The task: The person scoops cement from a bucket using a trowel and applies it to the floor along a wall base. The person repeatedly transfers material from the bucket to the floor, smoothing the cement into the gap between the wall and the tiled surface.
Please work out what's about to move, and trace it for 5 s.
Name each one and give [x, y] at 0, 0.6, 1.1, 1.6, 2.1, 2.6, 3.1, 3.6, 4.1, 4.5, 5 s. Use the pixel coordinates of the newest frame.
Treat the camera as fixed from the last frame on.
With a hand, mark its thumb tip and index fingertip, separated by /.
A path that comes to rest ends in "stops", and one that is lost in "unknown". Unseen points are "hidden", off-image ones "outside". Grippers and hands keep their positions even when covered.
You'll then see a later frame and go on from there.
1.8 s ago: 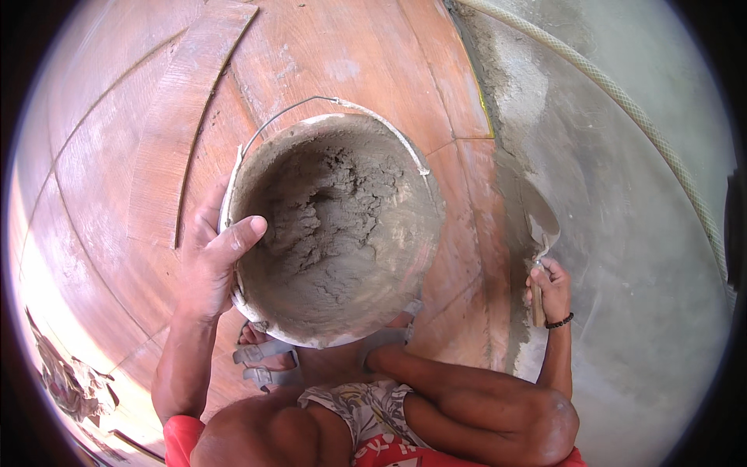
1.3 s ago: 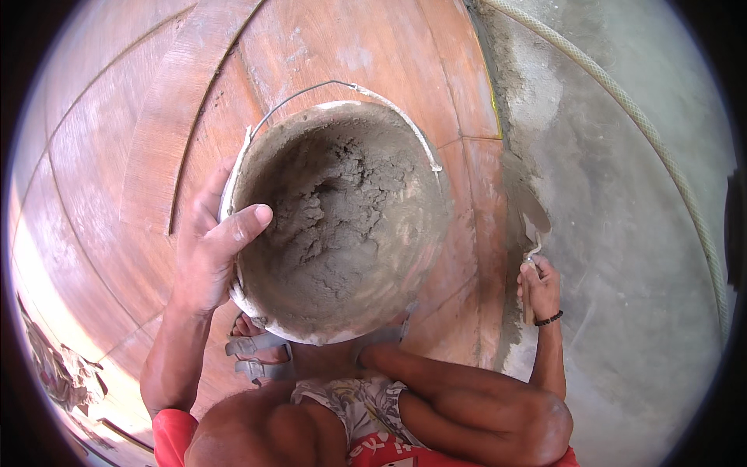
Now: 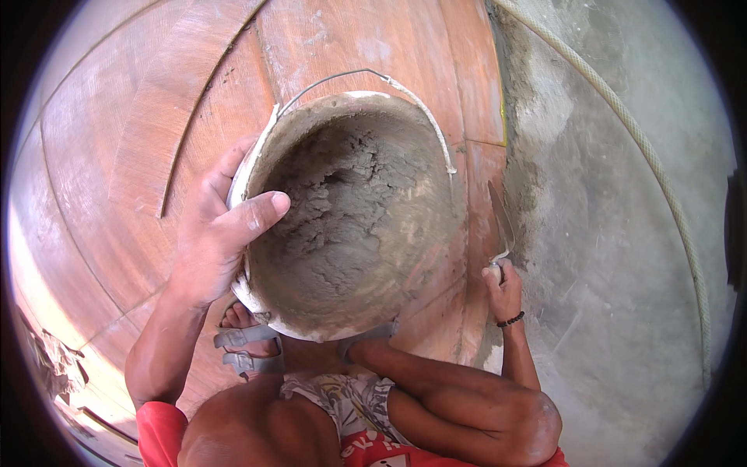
white cement bucket with wire handle: [349, 216] [346, 213] [347, 213] [352, 215] [348, 214] [350, 215] [356, 214] [336, 216] [337, 217] [335, 217] [329, 216]
steel trowel with wooden handle: [505, 239] [537, 266] [533, 225] [528, 235] [551, 226] [526, 234] [501, 233] [512, 240] [575, 250] [526, 214] [433, 217]
left hand: [287, 197]/[282, 138] [286, 200]/[281, 140] [286, 197]/[281, 136] [287, 199]/[282, 140] [286, 199]/[282, 139] [277, 202]/[273, 142] [275, 199]/[266, 140] [256, 199]/[246, 139] [255, 192]/[248, 139] [254, 193]/[244, 136] [247, 193]/[236, 140]
right hand: [488, 268]/[494, 263] [506, 286]/[511, 281] [516, 252]/[516, 246] [507, 265]/[514, 256] [540, 252]/[532, 247] [515, 258]/[511, 255] [492, 267]/[494, 264] [501, 275]/[500, 262] [528, 342]/[534, 330] [481, 317]/[483, 299] [434, 248]/[439, 242]

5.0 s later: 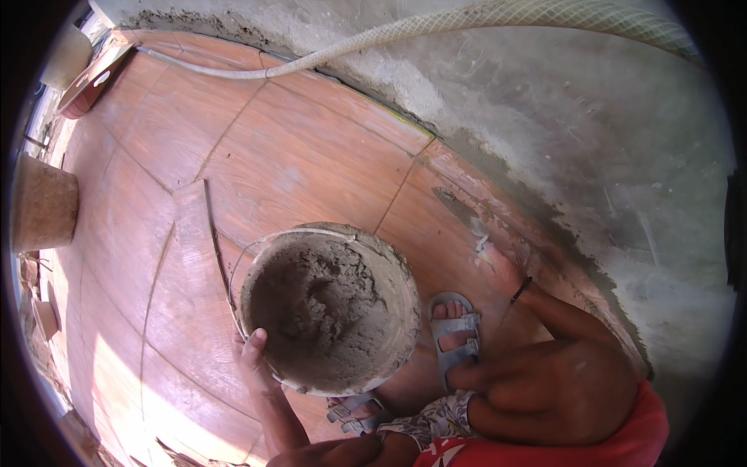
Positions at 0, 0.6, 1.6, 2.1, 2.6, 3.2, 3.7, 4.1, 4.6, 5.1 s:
white cement bucket with wire handle: [330, 309] [330, 309] [331, 309] [331, 308] [323, 309] [307, 323] [318, 328] [337, 323] [337, 313] [320, 315]
steel trowel with wooden handle: [472, 224] [449, 194] [488, 224] [483, 179] [520, 170] [578, 164] [442, 269] [433, 291] [433, 321] [416, 329]
left hand: [259, 331]/[252, 303] [258, 331]/[251, 304] [260, 329]/[253, 303] [266, 331]/[257, 302] [270, 326]/[263, 293] [272, 326]/[267, 290] [303, 323]/[291, 285] [333, 310]/[321, 268] [319, 295]/[312, 263] [251, 307]/[280, 277]
right hand: [490, 249]/[493, 239] [459, 230]/[464, 222] [487, 253]/[491, 242] [490, 215]/[492, 208] [524, 213]/[519, 198] [582, 226]/[580, 210] [505, 245]/[470, 224] [476, 261]/[454, 245] [484, 305]/[459, 286] [468, 325]/[457, 308]

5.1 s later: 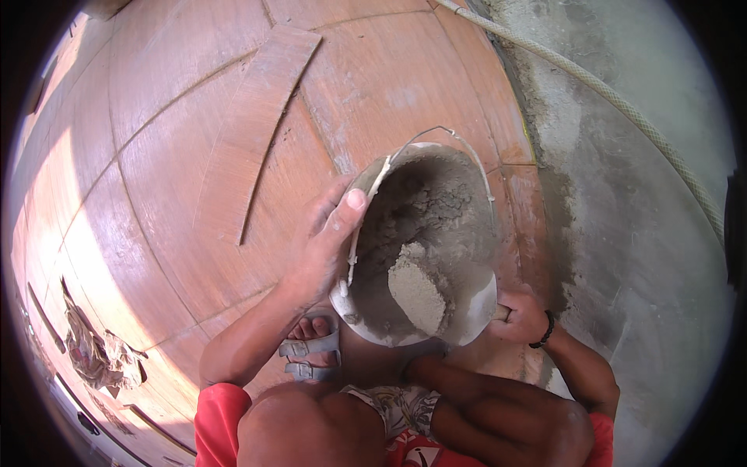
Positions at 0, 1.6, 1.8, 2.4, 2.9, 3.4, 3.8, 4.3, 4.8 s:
white cement bucket with wire handle: [420, 243] [408, 240] [410, 239] [405, 239] [404, 238] [400, 236] stops
steel trowel with wooden handle: [434, 304] [537, 200] [537, 186] [548, 216] [564, 205] [518, 199] [567, 178] [544, 178] [581, 177]
left hand: [361, 189]/[377, 179] [344, 218]/[345, 184] [346, 218]/[344, 186] [343, 219]/[345, 186] [347, 218]/[347, 185] [348, 218]/[349, 188] [350, 216]/[352, 188] [347, 215]/[348, 188] [352, 216]/[356, 193]
right hand: [484, 323]/[482, 304] [525, 249]/[527, 229] [531, 223]/[527, 210] [531, 251]/[537, 238] [550, 238]/[552, 227] [511, 230]/[520, 218] [551, 212]/[555, 203] [528, 224]/[535, 208] [577, 212]/[575, 204]

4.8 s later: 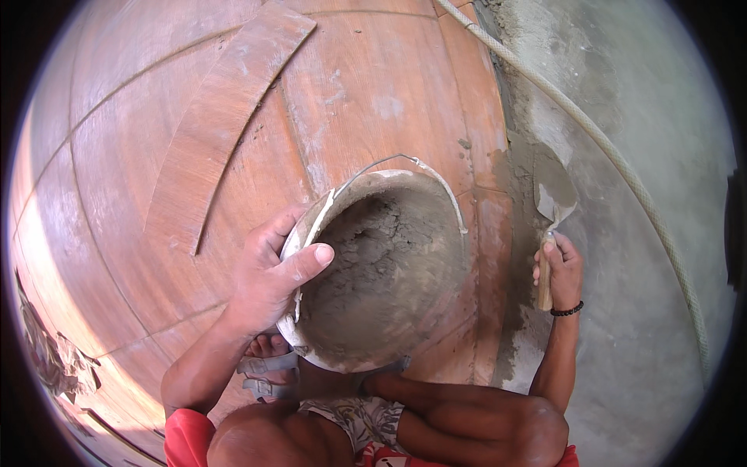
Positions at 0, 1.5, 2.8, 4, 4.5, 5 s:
steel trowel with wooden handle: [553, 210] [529, 247] [462, 176] [530, 239] [520, 270] [553, 304]
left hand: [329, 247]/[330, 214] [282, 235]/[282, 196] [295, 236]/[297, 196] [318, 240]/[318, 200] [327, 236]/[330, 201] [343, 257]/[340, 201]
right hand: [545, 244]/[542, 235] [513, 282]/[515, 269] [442, 210]/[451, 202] [515, 270]/[512, 258] [508, 304]/[511, 290] [533, 338]/[542, 314]

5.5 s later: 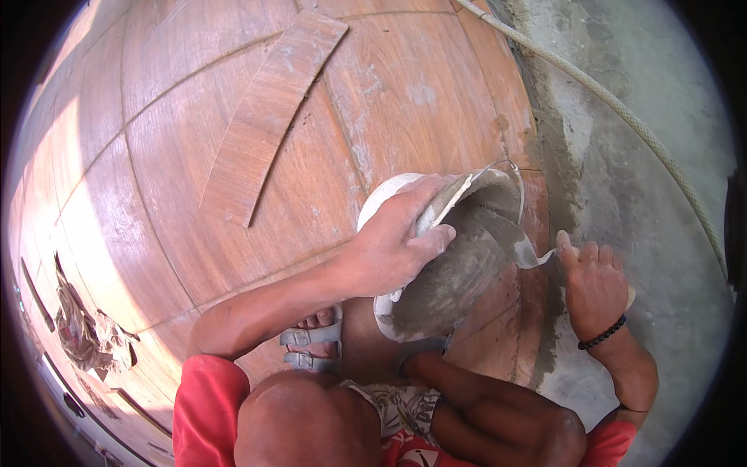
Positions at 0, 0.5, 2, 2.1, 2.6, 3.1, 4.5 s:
white cement bucket with wire handle: [444, 252] [441, 242] [430, 234] [430, 233] [425, 231] [425, 230] [415, 234]
steel trowel with wooden handle: [528, 255] [481, 274] [523, 186] [522, 172] [557, 167] [546, 186] [545, 160]
left hand: [451, 237]/[460, 187] [448, 210]/[453, 177] [377, 193]/[377, 168] [374, 193]/[375, 168] [371, 194]/[372, 171] [374, 191]/[377, 172] [347, 193]/[344, 169]
right hand: [576, 269]/[568, 236] [528, 275]/[520, 252] [512, 233]/[515, 213] [510, 217]/[513, 197] [551, 195]/[543, 183] [529, 216]/[531, 199] [535, 183]/[529, 174]

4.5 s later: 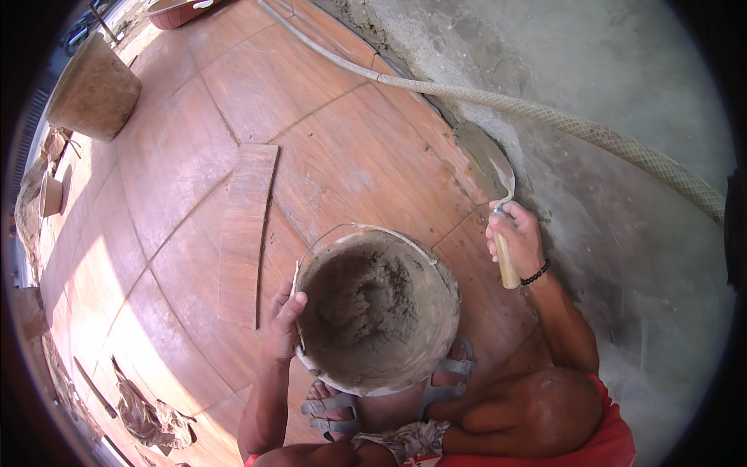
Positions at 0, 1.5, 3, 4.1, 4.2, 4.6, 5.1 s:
white cement bucket with wire handle: [376, 311] [343, 292] [342, 290] [309, 235] [301, 215] [296, 208] [295, 211]
steel trowel with wooden handle: [498, 187] [471, 152] [481, 193] [562, 214] [531, 230] [556, 214] [495, 158]
left hand: [302, 295]/[306, 272] [277, 311]/[286, 259] [281, 309]/[292, 260] [258, 278]/[268, 218] [248, 262]/[257, 202] [232, 245]/[235, 197] [236, 248]/[234, 205]
right hand: [493, 217]/[490, 208] [464, 188]/[466, 183] [479, 242]/[487, 226] [552, 266]/[553, 255] [524, 274]/[525, 263] [556, 251]/[552, 247] [493, 185]/[494, 192]

